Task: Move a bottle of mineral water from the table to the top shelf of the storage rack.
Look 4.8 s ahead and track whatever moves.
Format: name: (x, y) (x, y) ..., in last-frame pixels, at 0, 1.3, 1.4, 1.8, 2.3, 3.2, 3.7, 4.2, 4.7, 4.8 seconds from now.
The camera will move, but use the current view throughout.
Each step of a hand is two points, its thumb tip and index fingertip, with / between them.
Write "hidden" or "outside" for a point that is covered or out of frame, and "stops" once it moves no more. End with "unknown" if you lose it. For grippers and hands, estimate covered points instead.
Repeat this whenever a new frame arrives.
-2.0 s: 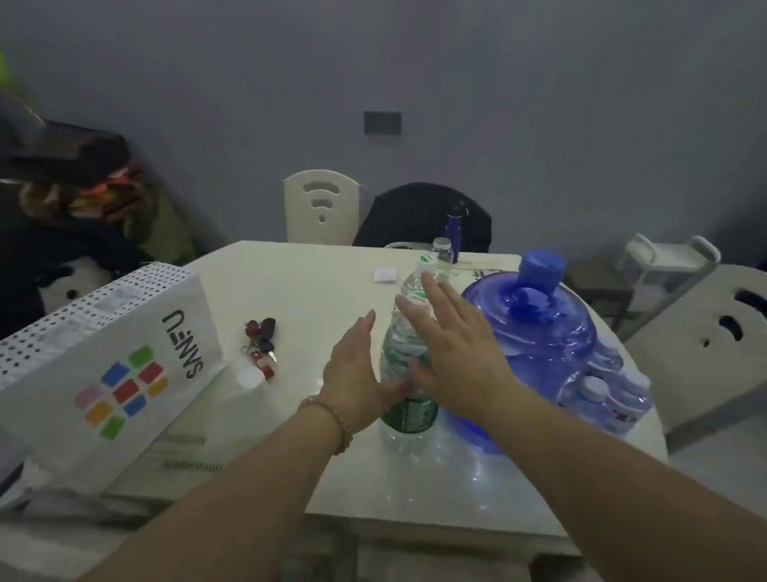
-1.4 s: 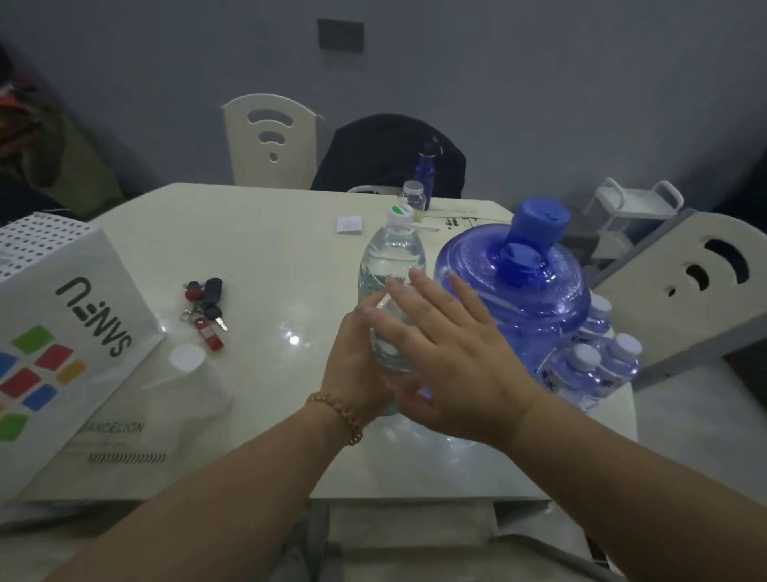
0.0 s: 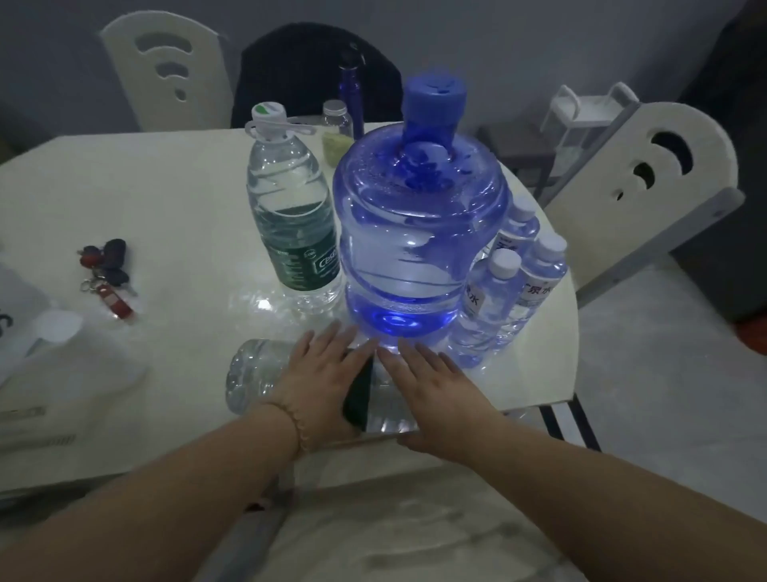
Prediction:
large green-label water bottle: (342, 386) outside outside outside outside outside (726, 81) (669, 79) (625, 94) (620, 95)
left hand: (369, 427)/(374, 330) (704, 458)/outside outside outside outside outside (700, 91)/(729, 60) (653, 81)/(676, 60) (610, 87)/(639, 80) (607, 89)/(635, 83)
right hand: (397, 437)/(381, 345) outside outside outside outside outside (732, 100)/(741, 59) (676, 90)/(683, 62) (624, 97)/(640, 86) (620, 97)/(636, 87)

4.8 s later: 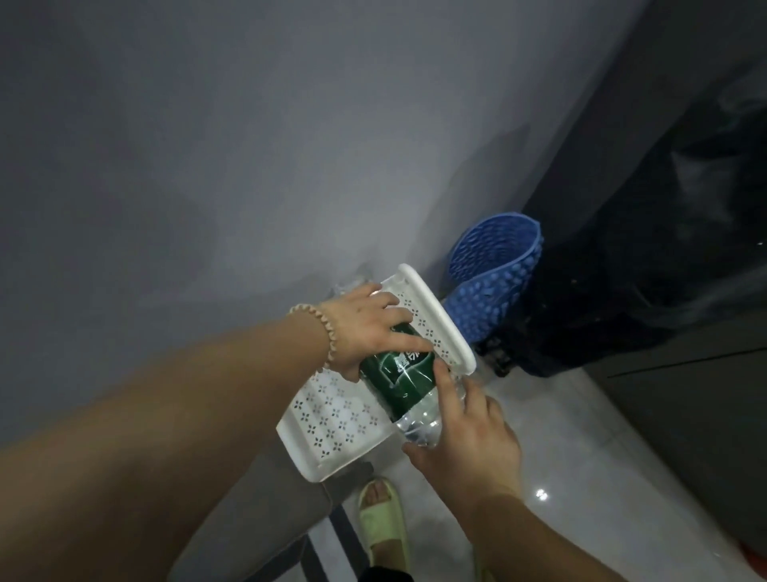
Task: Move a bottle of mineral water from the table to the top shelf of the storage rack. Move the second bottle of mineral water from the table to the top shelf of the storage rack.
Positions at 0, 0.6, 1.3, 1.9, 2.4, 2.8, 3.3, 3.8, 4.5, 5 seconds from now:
large green-label water bottle: (406, 383) (416, 360) (425, 367) (377, 390) stops
left hand: (363, 377)/(434, 339) (370, 343)/(438, 320) (385, 343)/(443, 327) (392, 423)/(442, 349) unknown
right hand: (401, 451)/(440, 364) (404, 419)/(444, 352) (416, 435)/(440, 370) (473, 466)/(486, 382) unknown

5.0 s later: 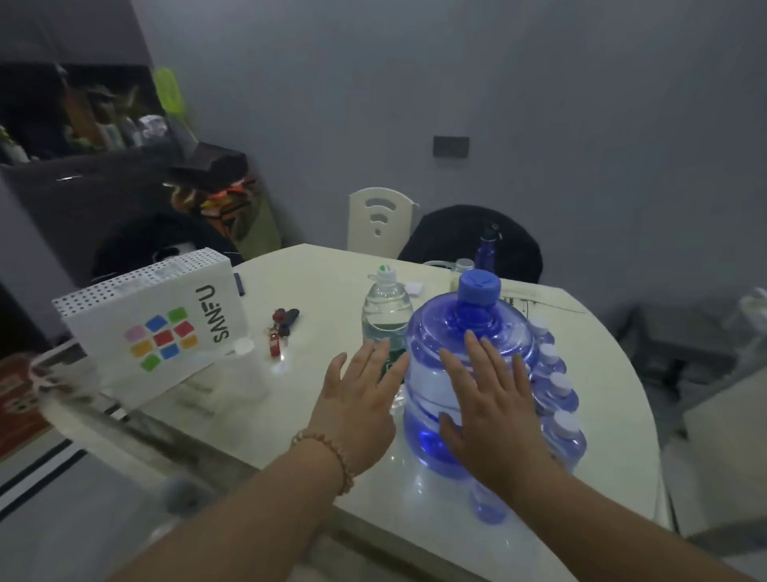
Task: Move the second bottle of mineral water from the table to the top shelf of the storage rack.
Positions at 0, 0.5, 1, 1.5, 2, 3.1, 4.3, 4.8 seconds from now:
large green-label water bottle: (387, 324) (387, 324) (365, 328) (343, 372) (362, 428) (382, 456) hidden hidden
left hand: (391, 409)/(406, 349) (345, 325)/(353, 277) (379, 337)/(391, 280) (350, 397)/(365, 351) (372, 473)/(407, 463) (353, 458)/(399, 417) outside unknown
right hand: (433, 412)/(438, 346) (357, 291)/(360, 249) (365, 320)/(370, 283) (323, 398)/(326, 367) (374, 511)/(404, 473) (369, 509)/(404, 431) unknown

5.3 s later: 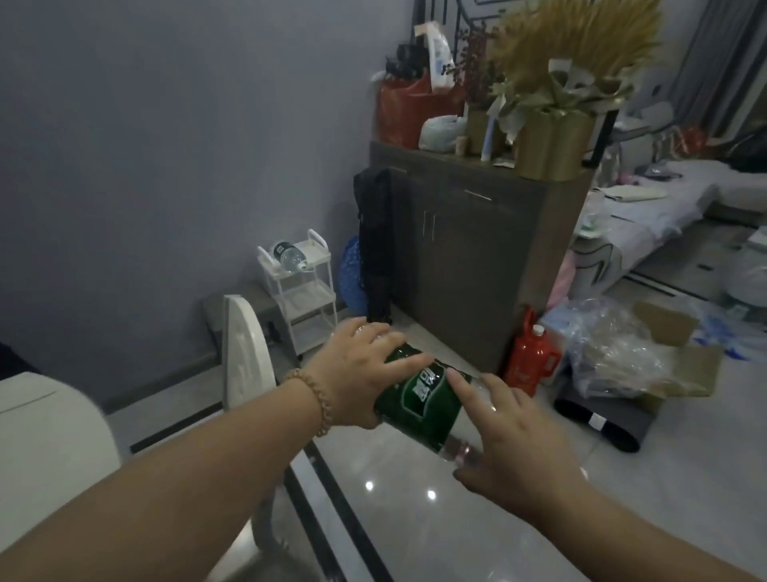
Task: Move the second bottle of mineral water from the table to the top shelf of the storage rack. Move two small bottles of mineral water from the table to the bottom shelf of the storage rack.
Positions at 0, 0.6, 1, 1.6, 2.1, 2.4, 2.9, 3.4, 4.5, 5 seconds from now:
large green-label water bottle: (441, 410) (374, 269) (336, 241) (311, 216) (306, 224) (306, 234) stops
left hand: (388, 418)/(426, 353) (348, 296)/(352, 252) (317, 261)/(320, 230) (301, 233)/(297, 210) (294, 231)/(307, 214) (292, 240)/(311, 226) (295, 245)/(315, 234) (300, 247)/(294, 235) (306, 228)/(294, 217) (289, 207)/(271, 180)
right hand: (447, 464)/(461, 363) (392, 292)/(371, 242) (349, 255)/(333, 219) (325, 225)/(306, 203) (308, 235)/(311, 214) (302, 241)/(313, 223) (301, 247)/(315, 232) (299, 249)/(310, 233) (309, 228)/(305, 210) (297, 210)/(285, 184)

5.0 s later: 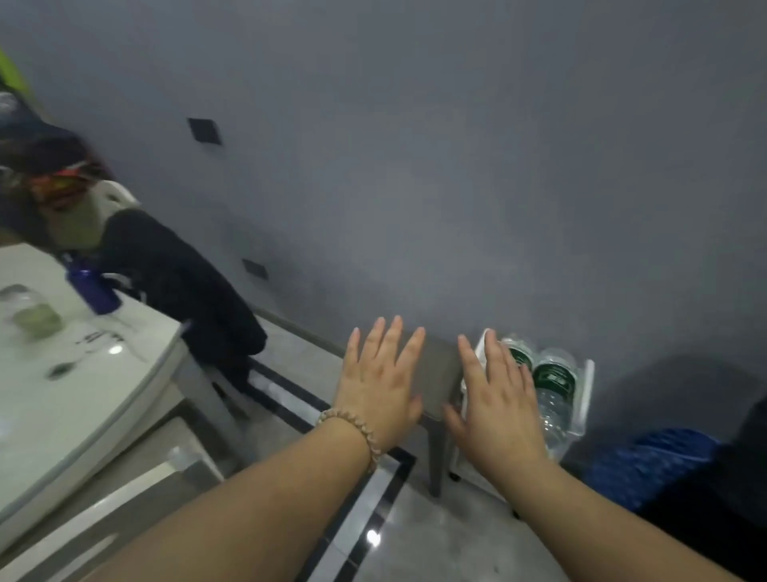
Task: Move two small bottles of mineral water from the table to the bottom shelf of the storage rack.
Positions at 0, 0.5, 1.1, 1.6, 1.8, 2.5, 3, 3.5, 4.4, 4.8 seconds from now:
left hand: (424, 387)/(421, 319) outside outside outside outside outside outside outside outside unknown
right hand: (440, 402)/(464, 334) outside outside outside outside outside outside outside outside unknown

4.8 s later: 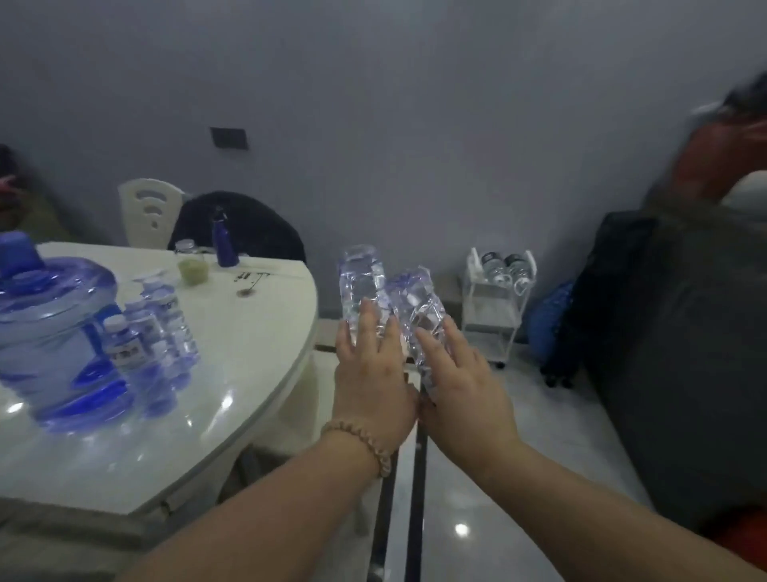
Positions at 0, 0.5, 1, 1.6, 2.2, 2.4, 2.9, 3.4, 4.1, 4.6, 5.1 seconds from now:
small clear water bottle: (366, 300) (528, 308) (525, 271) (518, 284) (494, 320) (492, 315) (496, 308) stops
small clear water bottle: (419, 314) (575, 319) (556, 275) (538, 285) (509, 323) (506, 318) (508, 310) stops
left hand: (419, 381)/(401, 311) (563, 374)/(551, 313) (547, 310)/(540, 271) (541, 304)/(527, 282) (507, 338)/(503, 321) (502, 335)/(498, 318) (505, 321)/(504, 308) (498, 325)/(501, 310) (500, 321)/(501, 308) (505, 319)/(501, 311) (493, 324)/(492, 312)
right hand: (418, 393)/(420, 325) (575, 371)/(578, 315) (556, 302)/(556, 269) (543, 301)/(536, 281) (507, 337)/(508, 322) (502, 334)/(506, 319) (506, 324)/(506, 312) (506, 324)/(503, 312) (509, 322)/(505, 311) (503, 328)/(505, 314) (496, 324)/(498, 312)

